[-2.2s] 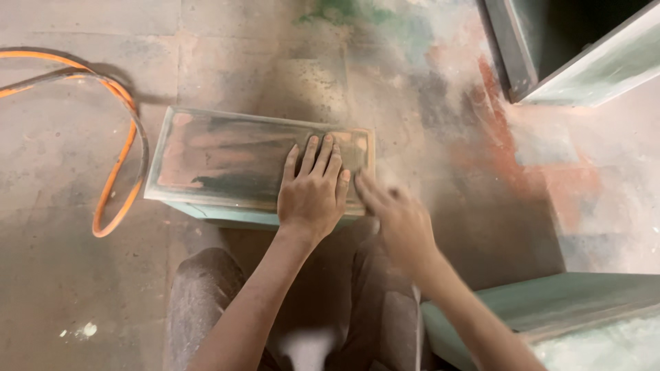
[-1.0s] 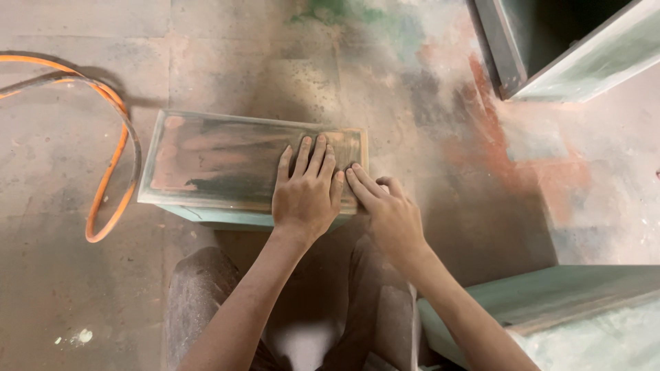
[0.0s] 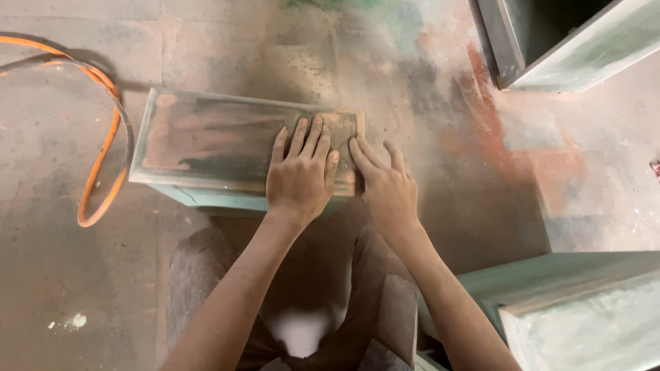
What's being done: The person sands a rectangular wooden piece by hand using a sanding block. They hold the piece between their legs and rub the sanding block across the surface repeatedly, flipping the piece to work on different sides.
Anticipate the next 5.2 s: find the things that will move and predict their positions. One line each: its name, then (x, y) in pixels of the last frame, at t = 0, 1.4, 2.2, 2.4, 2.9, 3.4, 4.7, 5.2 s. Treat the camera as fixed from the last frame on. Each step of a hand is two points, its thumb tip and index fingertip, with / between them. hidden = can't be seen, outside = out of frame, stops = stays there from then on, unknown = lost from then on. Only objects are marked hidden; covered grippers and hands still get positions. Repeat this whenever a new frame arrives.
small piece of sandpaper: (358, 158) (351, 186) (348, 188) (351, 190) (348, 193) (351, 189) (352, 185) (350, 173)
right hand: (374, 193)/(354, 149) (362, 226)/(348, 174) (366, 217)/(348, 170) (366, 219)/(347, 171) (364, 219)/(347, 172) (365, 219)/(350, 170) (359, 226)/(347, 175) (354, 211)/(348, 165)

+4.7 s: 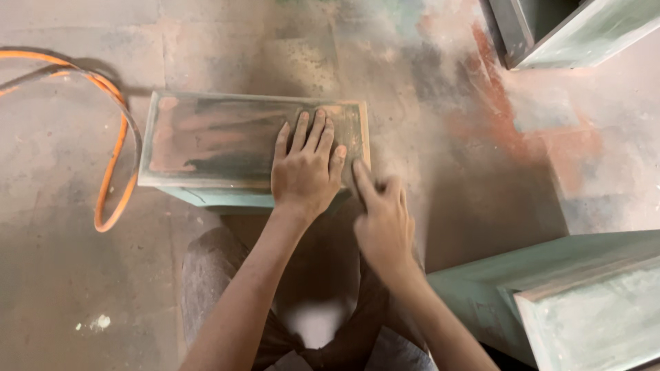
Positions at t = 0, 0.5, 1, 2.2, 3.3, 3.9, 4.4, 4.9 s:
green wooden drawer: (255, 144) (253, 140) (249, 139) (259, 133) (263, 135) (257, 134) (264, 135) (260, 139)
small piece of sandpaper: (361, 179) (359, 167) (352, 170) (328, 155) (317, 110) (343, 99) hidden hidden
left hand: (340, 149)/(327, 122) (339, 146)/(325, 120) (334, 139)/(324, 114) (271, 113)/(257, 83) (271, 117)/(261, 85) (257, 104)/(254, 85) (305, 147)/(284, 123) (319, 130)/(296, 94)
right hand: (370, 220)/(357, 170) (364, 205)/(356, 160) (361, 202)/(354, 156) (312, 172)/(319, 141) (292, 127)/(308, 96) (316, 113)/(340, 84) (323, 102)/(328, 88) (336, 93)/(336, 89)

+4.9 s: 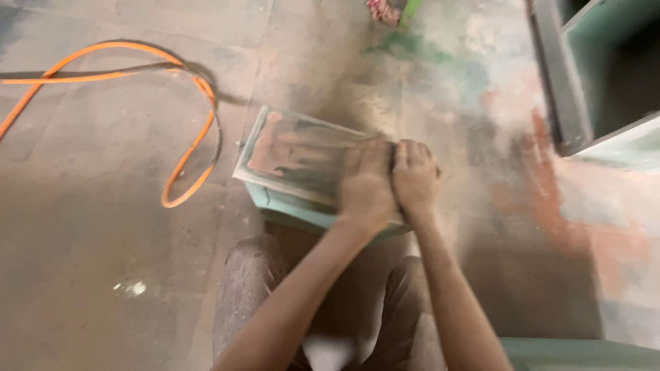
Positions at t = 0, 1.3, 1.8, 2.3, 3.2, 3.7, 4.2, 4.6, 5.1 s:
green wooden drawer: (328, 172) (337, 166) (365, 178) (368, 178) (363, 178) (364, 178) (360, 168) stops
small piece of sandpaper: hidden (357, 157) (299, 159) hidden hidden hidden hidden hidden (290, 180)
left hand: (381, 175)/(369, 142) (373, 190)/(356, 157) (344, 169)/(297, 147) (336, 142)/(301, 111) (333, 137)/(309, 105) (355, 163)/(323, 125) (370, 175)/(348, 144) (317, 210)/(303, 161) (276, 210)/(295, 165)
right hand: (404, 148)/(403, 144) (397, 146)/(407, 139) (386, 138)/(401, 137) (376, 131)/(394, 138) (375, 120)/(391, 139) (375, 119)/(390, 137) (373, 115)/(387, 133) stops

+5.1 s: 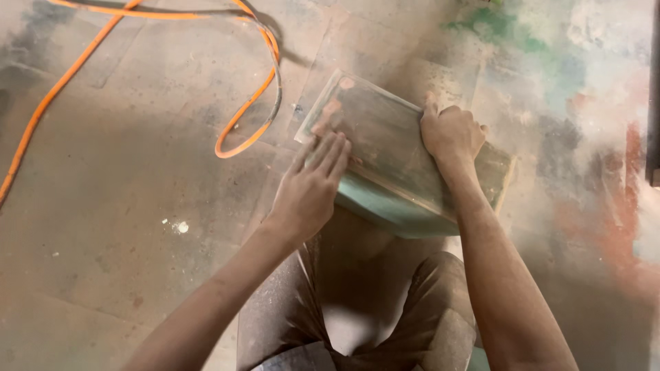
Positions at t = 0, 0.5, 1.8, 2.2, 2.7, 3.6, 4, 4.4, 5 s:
green wooden drawer: (405, 153) (404, 153) (400, 158) (402, 156) (401, 162) (407, 161) (402, 151) (403, 157) (401, 171)
small piece of sandpaper: (330, 149) hidden hidden hidden hidden (342, 104) (336, 89) (314, 122) (325, 134)
left hand: (310, 176)/(339, 135) (317, 173)/(332, 130) (367, 141)/(339, 81) (379, 111)/(347, 53) (383, 123)/(351, 64) (375, 159)/(350, 102) (369, 119)/(339, 76) (349, 163)/(332, 128) (279, 140)/(307, 131)
right hand: (431, 98)/(443, 123) (430, 98)/(443, 122) (430, 94)/(442, 120) (429, 95)/(441, 120) (426, 99)/(440, 124) (431, 100)/(444, 122) (411, 98)/(420, 117) (403, 91)/(420, 105) (320, 168)/(305, 128)

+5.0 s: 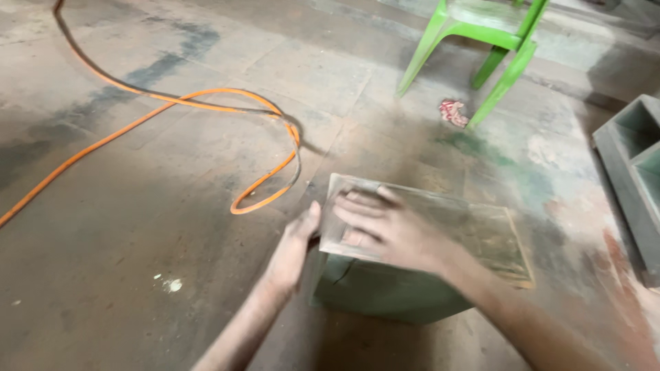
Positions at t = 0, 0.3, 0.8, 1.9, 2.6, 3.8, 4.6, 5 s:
green wooden drawer: (423, 235) (428, 233) (427, 230) (434, 223) (437, 228) (436, 228) (432, 230) (436, 234)
small piece of sandpaper: (358, 206) (359, 200) (369, 238) (382, 235) (370, 239) (379, 209) (363, 232) (354, 238)
left hand: (320, 209)/(338, 206) (350, 264)/(336, 208) (314, 224)/(340, 202) (366, 174)/(375, 190) (365, 174)/(375, 187) (363, 180)/(370, 186) (356, 177)/(358, 186) (358, 178)/(363, 183)
right hand: (352, 234)/(341, 201) (363, 242)/(353, 205) (370, 287)/(361, 238) (375, 286)/(364, 232) (374, 276)/(365, 232) (380, 247)/(367, 215) (366, 287)/(357, 237) (363, 290)/(351, 241)

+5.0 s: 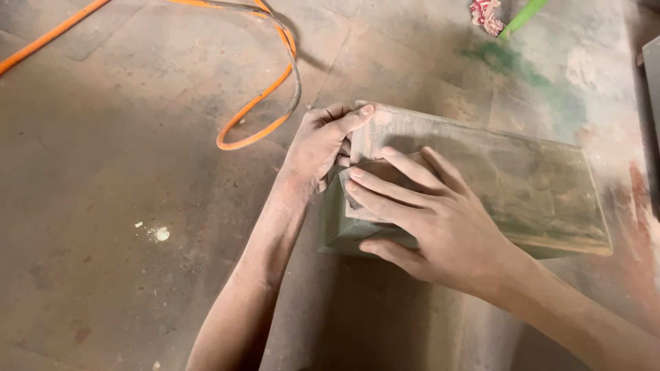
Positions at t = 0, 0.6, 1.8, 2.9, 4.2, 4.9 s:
small piece of sandpaper: (365, 189) (394, 162) (393, 158) (371, 179) (381, 113) (378, 116)
left hand: (367, 108)/(372, 116) (364, 105)/(361, 122) (366, 104)/(368, 120) (359, 104)/(362, 116) (362, 158)/(359, 144) (369, 178)/(353, 155)
right hand: (376, 253)/(363, 192) (386, 217)/(374, 164) (391, 224)/(380, 169) (379, 253)/(362, 196) (387, 147)/(370, 121) (375, 156)/(370, 112)

